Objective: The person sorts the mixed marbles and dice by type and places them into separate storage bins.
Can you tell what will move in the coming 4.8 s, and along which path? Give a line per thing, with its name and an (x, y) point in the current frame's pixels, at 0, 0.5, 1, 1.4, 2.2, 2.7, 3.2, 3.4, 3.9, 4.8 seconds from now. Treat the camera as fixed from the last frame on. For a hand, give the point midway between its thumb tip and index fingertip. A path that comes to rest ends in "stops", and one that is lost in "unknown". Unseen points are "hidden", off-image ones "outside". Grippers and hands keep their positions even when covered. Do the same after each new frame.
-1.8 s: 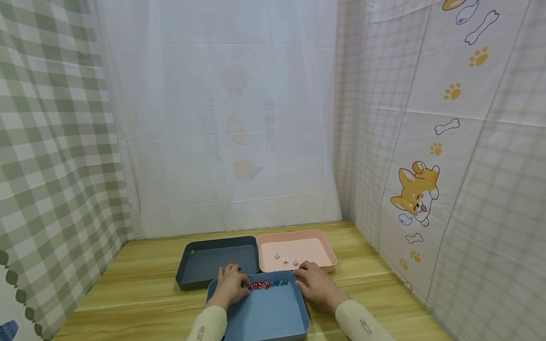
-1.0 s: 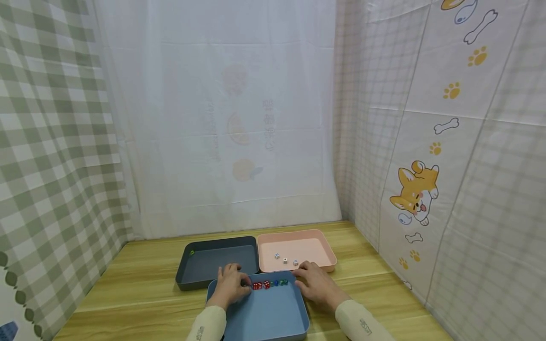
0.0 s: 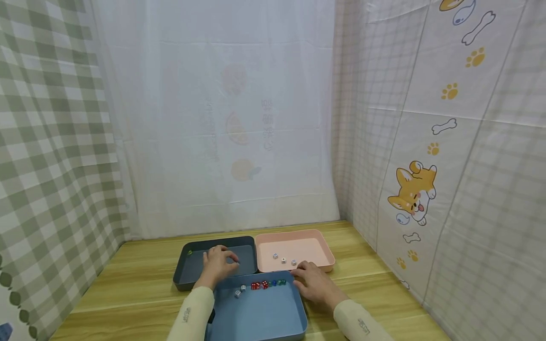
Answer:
dark glass marble: (238, 262) (230, 253) (219, 253) (216, 255) hidden hidden hidden hidden hidden hidden
left hand: (242, 266) (233, 257) (220, 256) (217, 259) (216, 257) (222, 256) (241, 266) (247, 274) (245, 292) (242, 298)

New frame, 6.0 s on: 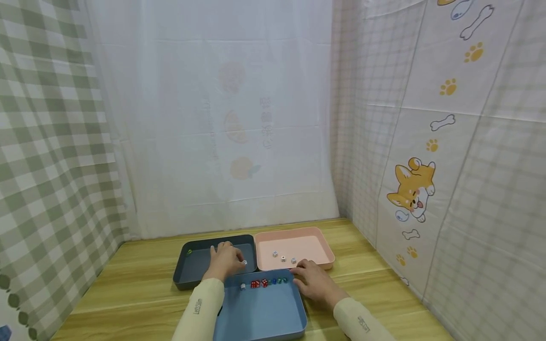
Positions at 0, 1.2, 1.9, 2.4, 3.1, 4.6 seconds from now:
small white die: (245, 262) (273, 265) stops
left hand: (248, 267) (268, 247) unknown
right hand: (297, 279) (297, 278) (297, 278) (296, 278) (292, 270) (247, 289)

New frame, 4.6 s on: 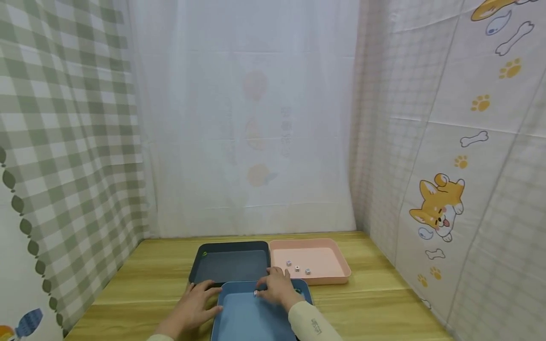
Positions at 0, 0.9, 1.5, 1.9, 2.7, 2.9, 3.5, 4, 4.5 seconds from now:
small white die: (256, 293) (255, 287) (277, 264) (306, 256) (315, 261) (311, 250) stops
right hand: (261, 297) (261, 293) (282, 268) (311, 259) (322, 267) (321, 261) (323, 261) (314, 263) (301, 269)

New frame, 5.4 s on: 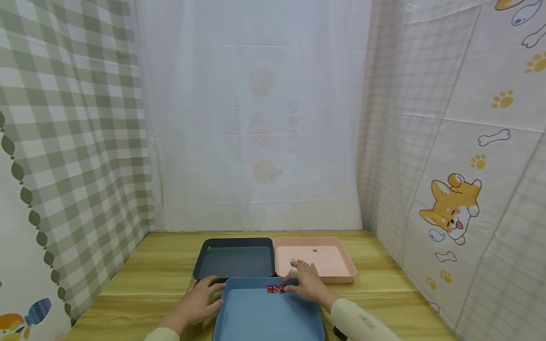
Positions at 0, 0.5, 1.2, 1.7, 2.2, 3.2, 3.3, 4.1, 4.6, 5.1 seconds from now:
red die: (282, 289) (281, 290) (282, 287) (289, 271) (307, 259) (322, 264) stops
right hand: (290, 291) (287, 296) (288, 293) (295, 277) (313, 264) (333, 260) (333, 261) (313, 262) (302, 265) (289, 275)

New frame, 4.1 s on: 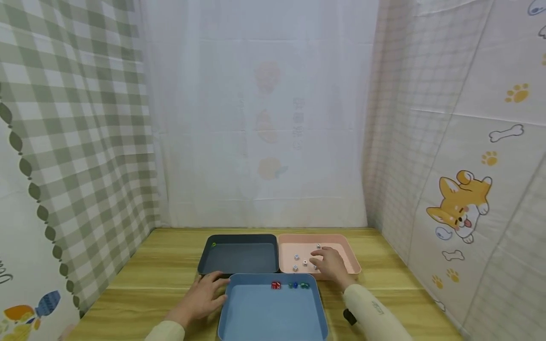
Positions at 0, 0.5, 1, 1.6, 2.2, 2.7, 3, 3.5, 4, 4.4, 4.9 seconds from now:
red die: (278, 285) (278, 285) (278, 285) (278, 285) (277, 286) (278, 287) (278, 285) (293, 263) (327, 254) (337, 256) (333, 265)
right hand: (317, 260) (306, 262) (293, 272) (287, 284) (284, 292) (285, 293) (285, 290) (299, 267) (334, 259) (345, 260) (344, 257)

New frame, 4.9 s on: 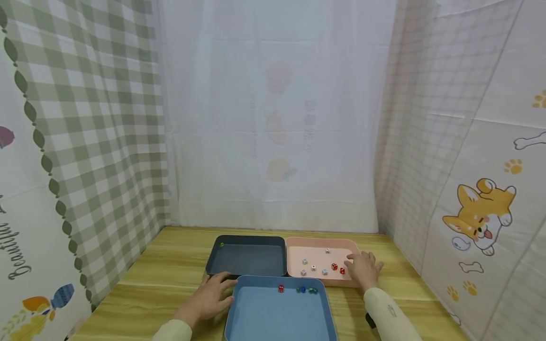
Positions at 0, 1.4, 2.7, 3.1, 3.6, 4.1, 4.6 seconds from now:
red die: (281, 288) (281, 288) (279, 290) (283, 294) (284, 294) (300, 270) (349, 259)
right hand: (354, 263) (303, 269) (287, 294) (288, 298) (289, 299) (306, 276) (356, 264)

